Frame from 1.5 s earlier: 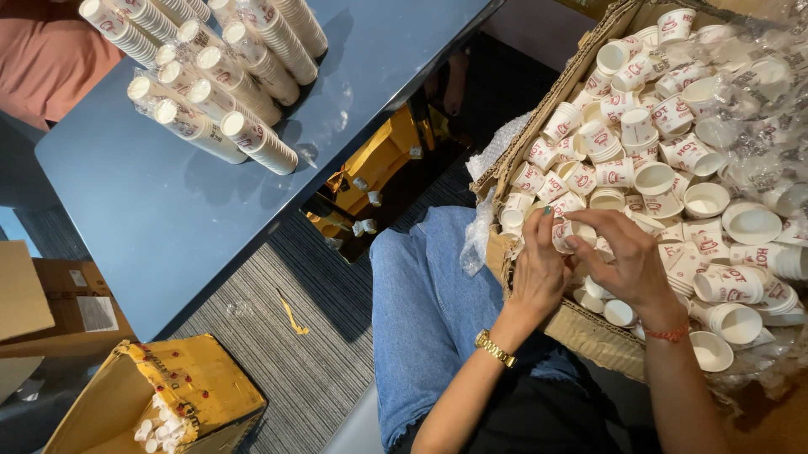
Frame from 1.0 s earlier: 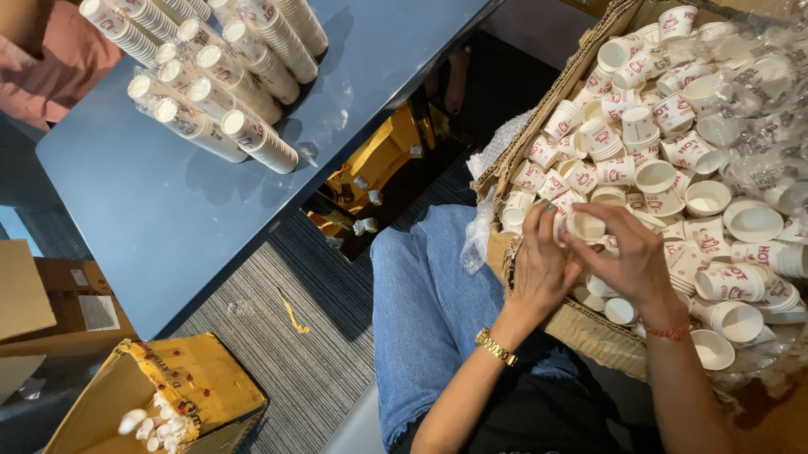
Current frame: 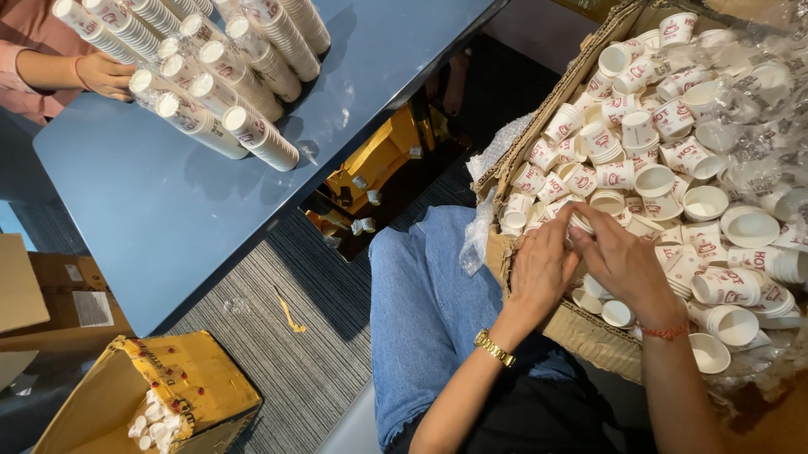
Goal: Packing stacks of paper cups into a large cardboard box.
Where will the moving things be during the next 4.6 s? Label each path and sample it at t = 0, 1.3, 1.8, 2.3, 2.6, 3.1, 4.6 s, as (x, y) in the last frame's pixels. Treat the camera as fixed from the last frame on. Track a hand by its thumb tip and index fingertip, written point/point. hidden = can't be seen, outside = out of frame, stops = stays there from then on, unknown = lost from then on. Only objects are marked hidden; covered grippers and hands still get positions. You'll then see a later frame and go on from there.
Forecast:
white paper cup: hidden (618, 199) (630, 212) (616, 209) (643, 200) (631, 196) hidden
right hand: (578, 232)/(583, 202) (584, 240)/(582, 216) (607, 224)/(635, 194) (637, 203)/(642, 207) (643, 207)/(651, 196) (641, 204)/(659, 184) (602, 220)/(612, 212)

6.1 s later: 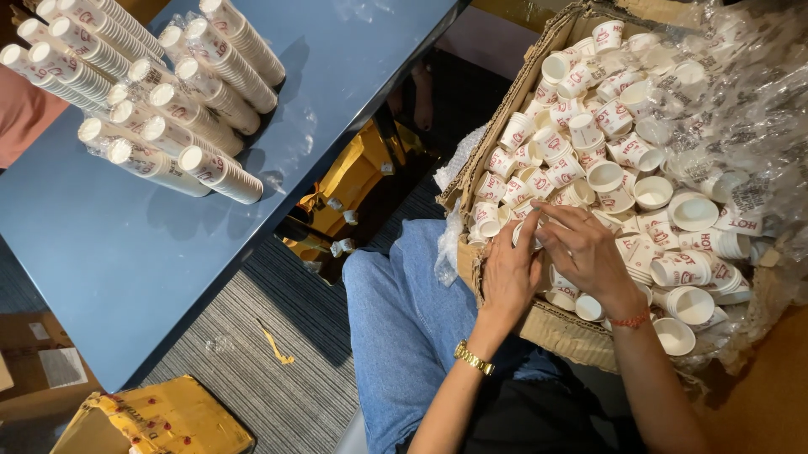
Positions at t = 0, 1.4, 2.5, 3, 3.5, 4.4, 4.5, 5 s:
short stack of paper cups: (528, 235) (527, 231) (539, 240) (519, 231) (491, 235) (151, 156) (160, 147) (178, 155)
white paper cup: hidden (561, 222) (545, 237) (519, 226) hidden hidden hidden hidden
left hand: (539, 254)/(534, 209) (533, 251)/(528, 212) (538, 263)/(562, 228) (532, 245)/(504, 209) (512, 244)/(472, 213) (179, 156)/(108, 141) (187, 151)/(132, 136) (204, 162)/(144, 151)
right hand: (540, 230)/(541, 227) (581, 218)/(572, 204) (561, 236)/(552, 205) (558, 217)/(566, 205) (542, 244)/(550, 233) stops

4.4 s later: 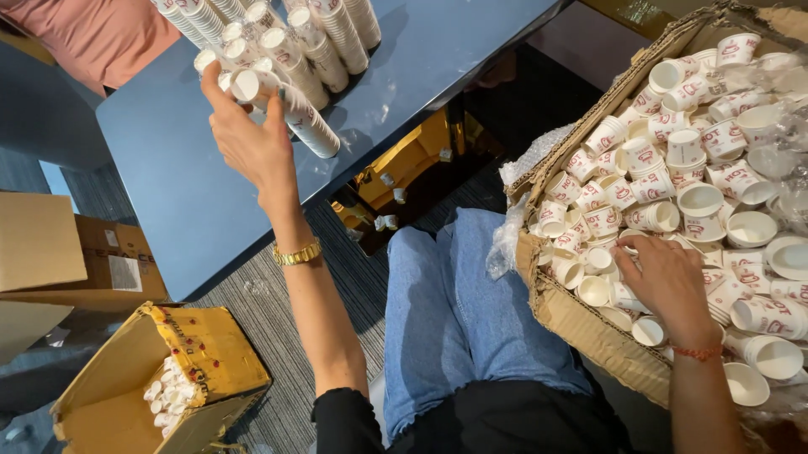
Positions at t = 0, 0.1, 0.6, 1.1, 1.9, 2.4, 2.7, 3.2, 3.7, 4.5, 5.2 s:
short stack of paper cups: (254, 90) (261, 82) (274, 94) hidden hidden hidden hidden hidden hidden hidden hidden
clear plastic sleeve: hidden hidden hidden hidden hidden hidden hidden (603, 228) (564, 260) (433, 294) (346, 158)
left hand: (277, 94)/(220, 67) (284, 91)/(239, 67) (295, 105)/(245, 84) (298, 129)/(263, 120) (326, 145)/(287, 145) (332, 210)/(302, 204) (323, 254)/(307, 243) (451, 251)/(428, 214) (479, 264)/(485, 246) (439, 263)/(447, 258) (334, 131)/(330, 125)
right hand: (616, 253)/(624, 246) (616, 253)/(623, 246) (617, 250)/(626, 241) (700, 224)/(729, 205) outside outside unknown

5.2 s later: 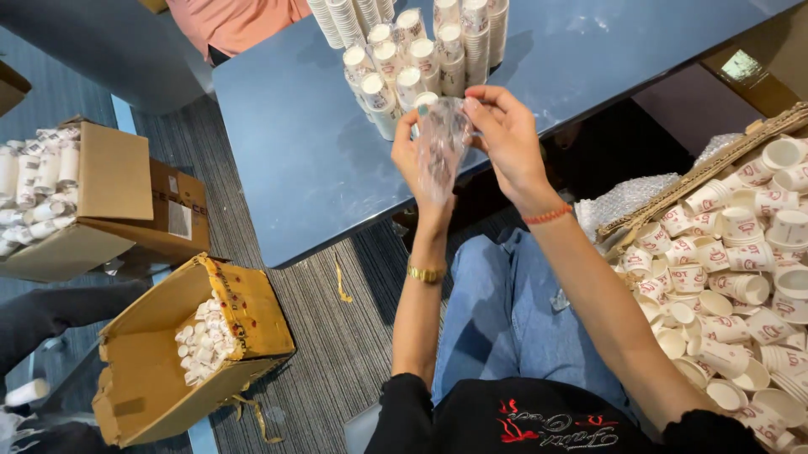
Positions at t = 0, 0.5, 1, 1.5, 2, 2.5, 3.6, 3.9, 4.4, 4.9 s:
tall stack of paper cups: (431, 124) (431, 124) (419, 124) (423, 118) (437, 125) (531, 241) (511, 270) (524, 290) (529, 296) (518, 296)
clear plastic sleeve: (441, 149) (424, 132) (421, 132) (421, 127) (432, 131) (523, 247) (502, 277) (514, 298) (521, 303) (510, 303)
left hand: (437, 121)/(432, 114) (405, 127)/(417, 132) (410, 146)/(411, 151) (409, 146)/(408, 153) (447, 147)/(415, 123) (536, 293)/(514, 253) (516, 308)/(522, 293) (519, 291)/(524, 266) (526, 297)/(529, 293) (509, 307)/(527, 296)
right hand: (471, 104)/(468, 94) (440, 114)/(430, 117) (446, 143)/(441, 134) (410, 139)/(430, 104) (434, 169)/(445, 133) (524, 276)/(537, 242) (523, 291)/(521, 275) (521, 302)/(514, 288) (530, 303)/(537, 284) (527, 294)/(523, 287)

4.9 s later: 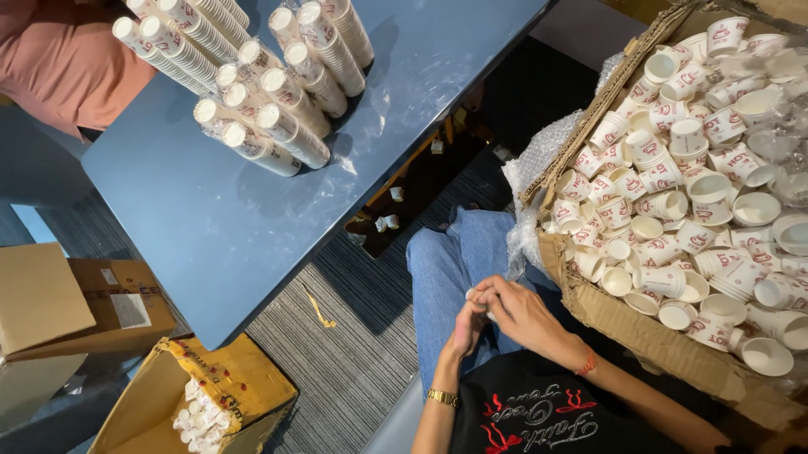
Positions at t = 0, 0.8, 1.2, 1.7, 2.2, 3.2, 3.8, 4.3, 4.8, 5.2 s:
tall stack of paper cups: (478, 304) (477, 291) (492, 298) (481, 306) (483, 313) (419, 289) (235, 146) (304, 140) stops
clear plastic sleeve: (478, 304) (477, 291) (492, 298) (481, 306) (483, 313) (419, 289) (235, 146) (304, 140) stops
left hand: (480, 304)/(494, 286) (468, 288)/(474, 278) (486, 295)/(487, 286) (476, 297)/(479, 289) (481, 305)/(484, 293) (433, 298)/(426, 284) (276, 177)/(244, 176) unknown
right hand: (488, 296)/(483, 289) (492, 298)/(481, 285) (493, 292)/(497, 275) (492, 301)/(484, 285) (490, 305)/(482, 286) (492, 326)/(484, 286) (520, 299)/(511, 259) (611, 264)/(615, 236) (687, 192)/(698, 162) (681, 227)/(725, 201)

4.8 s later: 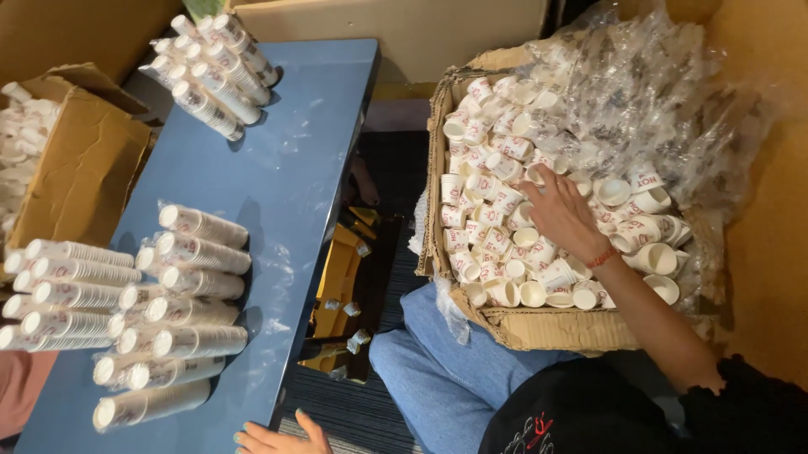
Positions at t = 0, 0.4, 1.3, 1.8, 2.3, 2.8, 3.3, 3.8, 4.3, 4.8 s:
white paper cup: hidden (552, 228) (571, 239) (522, 269) (525, 266) (529, 271) (535, 280) (536, 281) (558, 291) (556, 290)
left hand: (300, 413)/(248, 428) (316, 392)/(281, 400) (542, 289)/(526, 247) (537, 273)/(510, 254) (533, 268)/(500, 249) (542, 273)/(508, 250) (553, 279)/(525, 260) (551, 280)/(527, 261) (571, 304)/(557, 268) (573, 298)/(557, 268)
right hand: (534, 209)/(525, 184) (541, 242)/(555, 208) (561, 252)/(563, 222) (551, 265)/(548, 238) (554, 290)/(545, 254) (557, 268)/(550, 260) (562, 264)/(556, 260) (572, 242)/(568, 234) (551, 256)/(548, 247) (571, 218)/(567, 205)

